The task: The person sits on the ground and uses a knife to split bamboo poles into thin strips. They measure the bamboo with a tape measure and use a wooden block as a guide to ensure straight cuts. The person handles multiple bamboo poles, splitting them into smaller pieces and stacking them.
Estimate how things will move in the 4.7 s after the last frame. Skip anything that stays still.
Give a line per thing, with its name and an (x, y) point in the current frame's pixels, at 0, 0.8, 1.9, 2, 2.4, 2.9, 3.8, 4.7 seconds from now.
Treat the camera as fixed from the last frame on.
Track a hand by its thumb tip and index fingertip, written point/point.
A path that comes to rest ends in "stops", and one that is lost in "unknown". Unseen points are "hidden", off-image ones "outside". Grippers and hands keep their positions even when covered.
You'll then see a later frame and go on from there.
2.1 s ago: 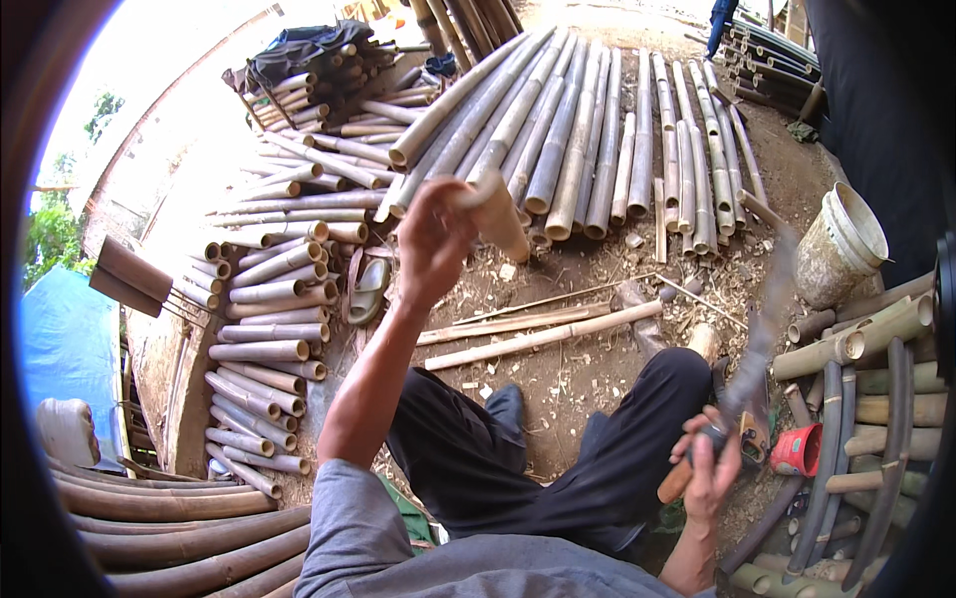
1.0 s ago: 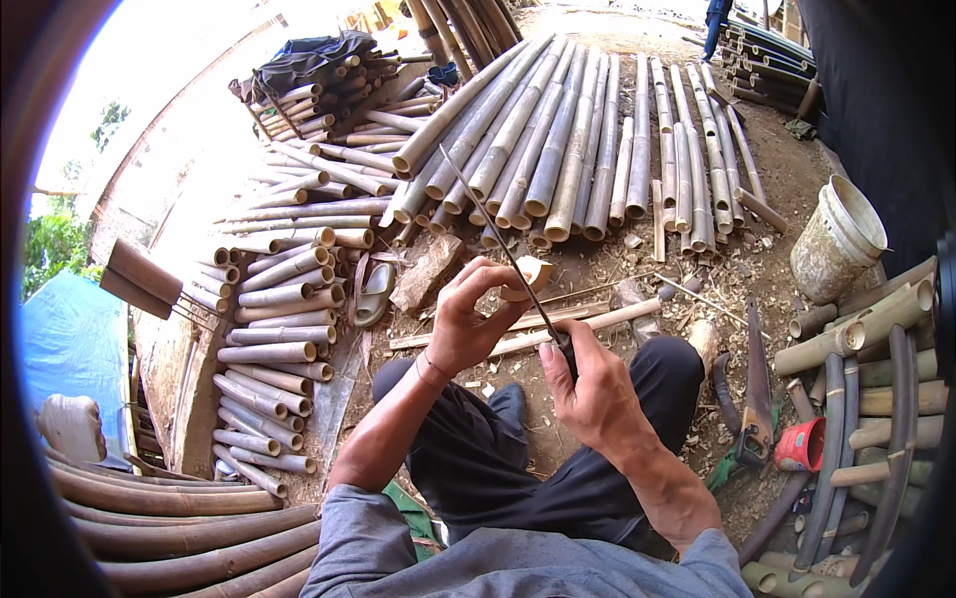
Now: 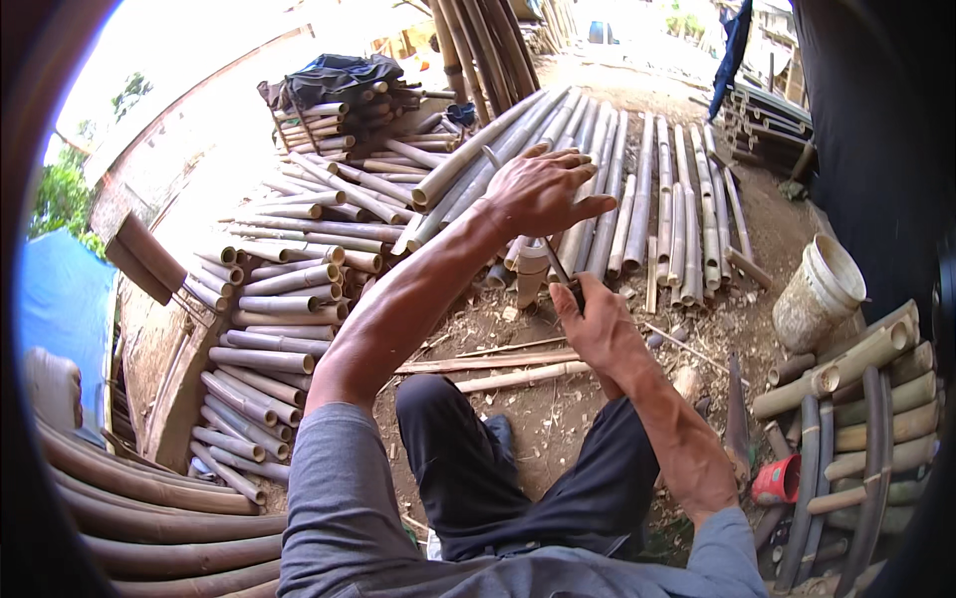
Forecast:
long knife with dark handle: (550, 257) (561, 45) (546, 184) (553, 145) (473, 140) (496, 172) (489, 221) (516, 278)
split bamboo piece: (530, 274) (491, 117) (559, 168) (576, 173) (514, 195) (511, 212) (503, 214) (530, 243)
wooden club mallet: (686, 386) (686, 386) (686, 386) (686, 386) (684, 408) (737, 113) (500, 141) (661, 90)
left hand: (609, 201)/(590, 168) (495, 55)/(488, 57) (439, 123)/(454, 135) (498, 176)/(511, 206) (445, 205)/(424, 208) (488, 233)/(460, 233) (488, 250)/(463, 252) (515, 314)/(495, 316)
right hand: (551, 286)/(571, 299) (537, 71)/(560, 87) (522, 193)/(535, 205) (526, 191)/(537, 200) (639, 439)/(678, 427) (737, 199)/(757, 163) (576, 167)/(588, 115) (605, 175)/(632, 118)

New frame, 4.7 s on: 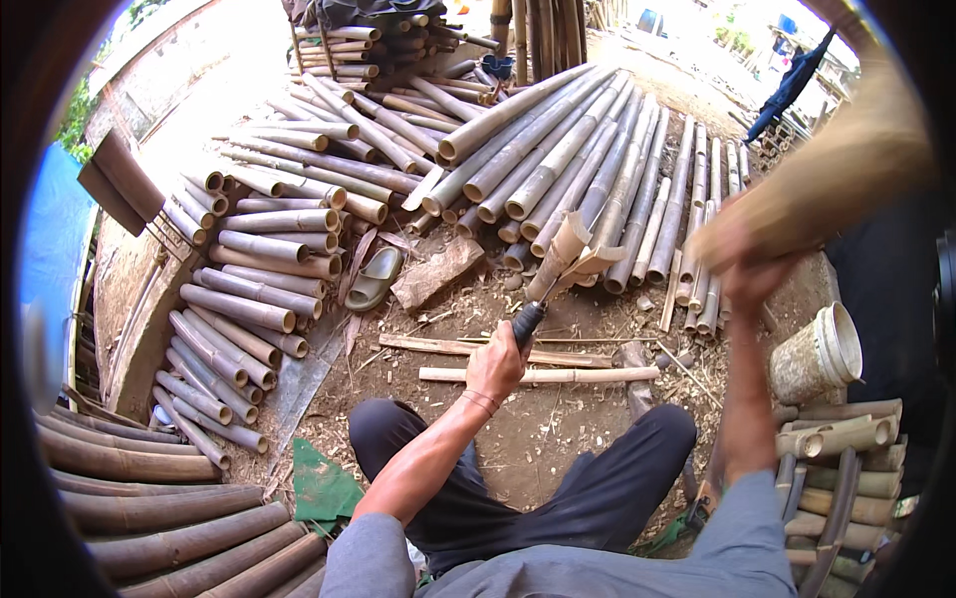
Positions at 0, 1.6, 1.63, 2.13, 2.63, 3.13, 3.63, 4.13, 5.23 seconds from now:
long knife with dark handle: (548, 293) (489, 304) (492, 307) (477, 333) (478, 335) (480, 341) (528, 306) (659, 358) (643, 370)
split bamboo piece: (571, 257) (415, 264) (413, 276) (404, 341) (409, 345) (517, 410) stops
split-off bamboo strip: hidden hidden hidden hidden hidden (407, 360) (448, 328) stops
wooden club mallet: (814, 187) (537, 239) (541, 264) (542, 282) (550, 300) (560, 324) (636, 360) (667, 366) (667, 366)
left hand: (540, 334)/(517, 330) (487, 344)/(468, 340) (490, 344)/(470, 339) (477, 353)/(458, 347) (480, 357)/(460, 348) (479, 357)/(462, 346) (509, 353)/(500, 365) (606, 403)/(595, 381) (445, 279)/(430, 279)
right hand: (705, 231)/(751, 179) (569, 313)/(581, 261) (573, 326)/(575, 274) (567, 345)/(577, 296) (572, 362)/(586, 318) (568, 371)/(586, 339) (614, 386)/(645, 383) (630, 386)/(623, 387) (631, 404)/(634, 406)

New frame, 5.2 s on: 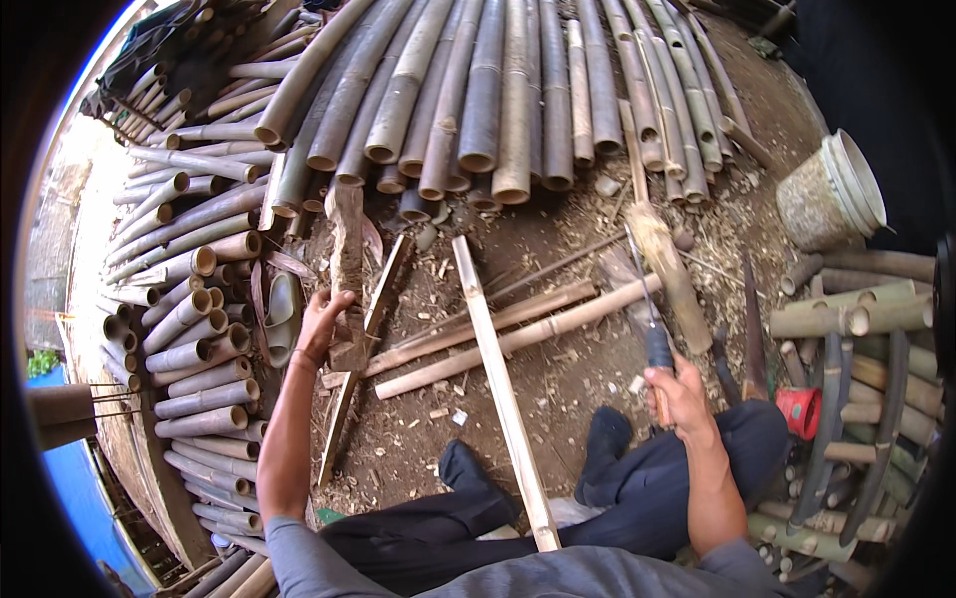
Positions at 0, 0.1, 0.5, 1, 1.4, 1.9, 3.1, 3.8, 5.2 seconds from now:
long knife with dark handle: (651, 314) (662, 321) (770, 340) (686, 345) (658, 361) (666, 394) (667, 423) (577, 420) (589, 361)
split bamboo piece: (503, 392) (503, 392) (503, 392) (503, 422) (529, 316) (293, 515) (469, 492) (492, 484) (476, 445)
rough wooden block: (347, 277) (382, 277) (642, 343) (559, 364) stops
left hand: (346, 295)/(338, 292) (385, 305)/(369, 285) (617, 402)/(592, 345) (519, 492)/(546, 477) (541, 328)/(558, 304) unknown
right hand: (648, 370)/(652, 367) (660, 372)/(662, 372) (755, 351)/(751, 354) (693, 415)/(701, 401) (679, 400)/(680, 389) (698, 427)/(696, 411) (667, 486)/(672, 463) (605, 485)/(617, 478) (600, 397)/(609, 400)

